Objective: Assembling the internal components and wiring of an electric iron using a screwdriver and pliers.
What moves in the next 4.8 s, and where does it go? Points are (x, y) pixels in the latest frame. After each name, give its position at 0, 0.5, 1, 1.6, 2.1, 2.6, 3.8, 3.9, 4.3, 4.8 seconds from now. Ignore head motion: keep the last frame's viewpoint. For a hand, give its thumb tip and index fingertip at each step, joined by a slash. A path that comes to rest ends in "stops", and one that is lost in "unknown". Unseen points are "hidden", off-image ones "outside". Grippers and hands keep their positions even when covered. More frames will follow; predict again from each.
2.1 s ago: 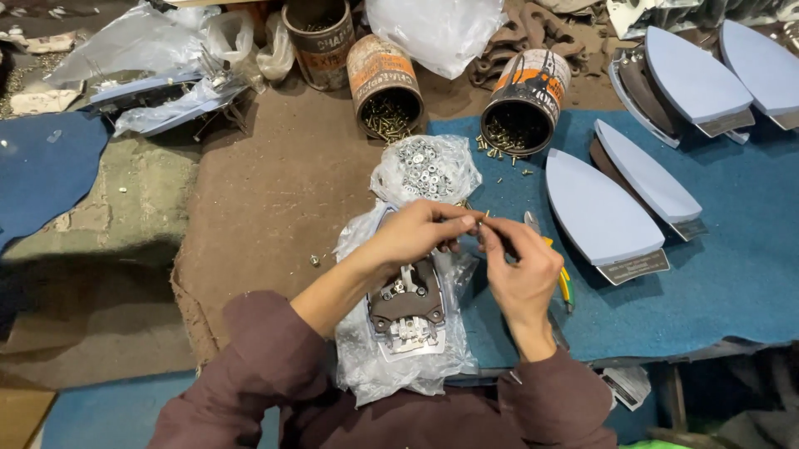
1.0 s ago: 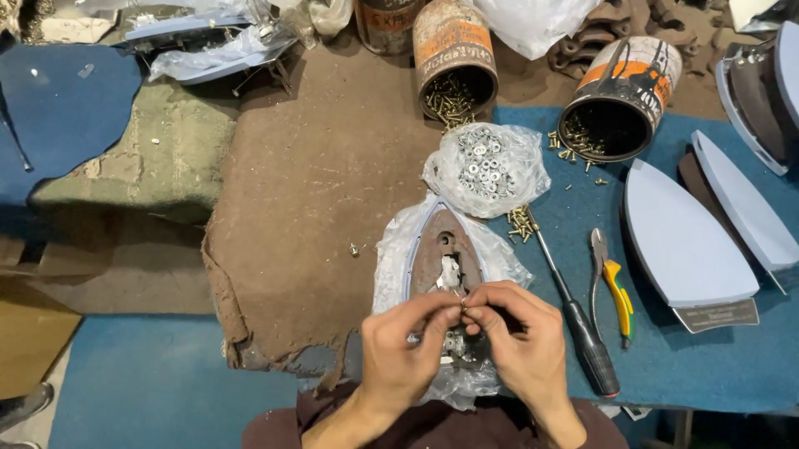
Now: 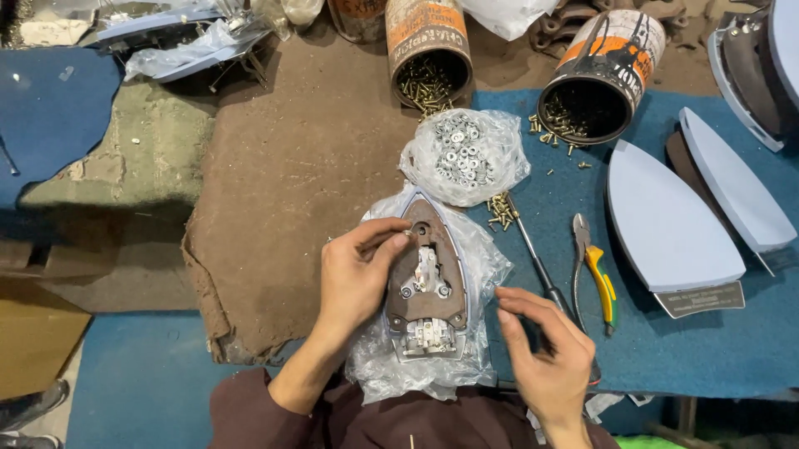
black screwdriver with red cap: (554, 297) (554, 302) (615, 312) (565, 221) (548, 201) (456, 181) (477, 150) (457, 152) (467, 173) (484, 207)
left hand: (405, 236)/(408, 225) (414, 238)/(421, 235) (417, 227)/(398, 193) (421, 238)/(392, 193) (420, 234)/(391, 192) (338, 171)/(383, 157) (506, 238)/(453, 137) (491, 163)/(414, 109) (384, 140)/(411, 113) (514, 253)/(469, 222)
right hand: (501, 312)/(500, 308) (563, 328)/(563, 324) (619, 339)/(682, 323) (455, 221)/(474, 221) (441, 211)/(453, 210) (413, 224)/(409, 219) (414, 244)/(432, 220) (417, 243)/(437, 216) (466, 198)/(469, 178) (462, 240)/(503, 153)

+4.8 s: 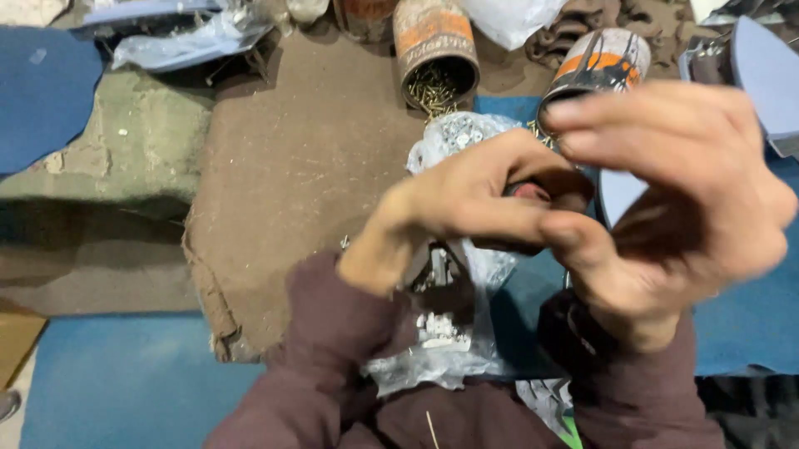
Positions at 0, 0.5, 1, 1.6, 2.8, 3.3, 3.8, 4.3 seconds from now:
black screwdriver with red cap: (524, 196) (469, 179) (603, 266) (717, 407) (694, 383) (687, 407) outside (584, 415)
brass screw: hidden hidden hidden hidden (508, 291) (510, 312) (505, 349) (472, 311)
left hand: (573, 233)/(518, 208) (418, 305)/(406, 233) (429, 325)/(419, 230) (501, 204)/(509, 204) (505, 289)/(515, 283) (509, 311)/(519, 305) (504, 347)/(515, 344) (467, 330)/(486, 316)
right hand: (551, 217)/(579, 144) (477, 241)/(473, 211) (573, 220)/(627, 248) (601, 339)/(606, 345) (635, 356)/(651, 342) (635, 393)/(658, 377) outside/(635, 438) (522, 362)/(517, 374)

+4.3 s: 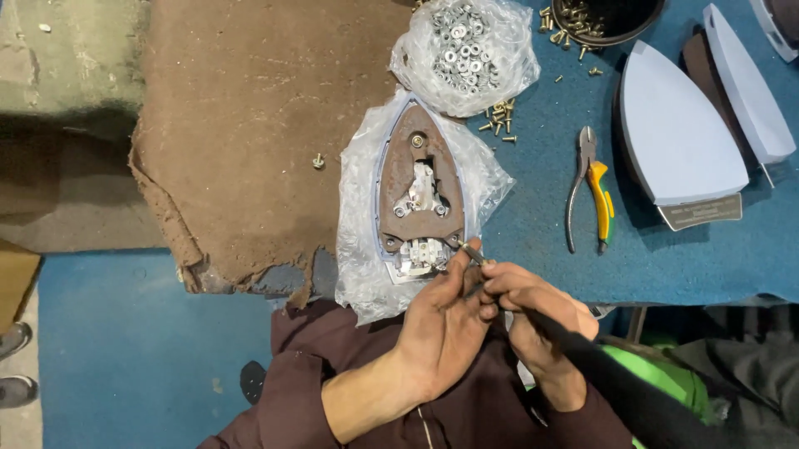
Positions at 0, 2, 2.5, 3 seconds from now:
black screwdriver with red cap: (577, 349) (572, 260) (607, 244) hidden
brass screw: (461, 243) (444, 230) hidden hidden
left hand: (455, 263)/(476, 248) (400, 264)/(414, 199) stops
right hand: (512, 295)/(507, 308) (495, 232)/(543, 235) (591, 272)/(587, 250) (581, 367)/(573, 304)

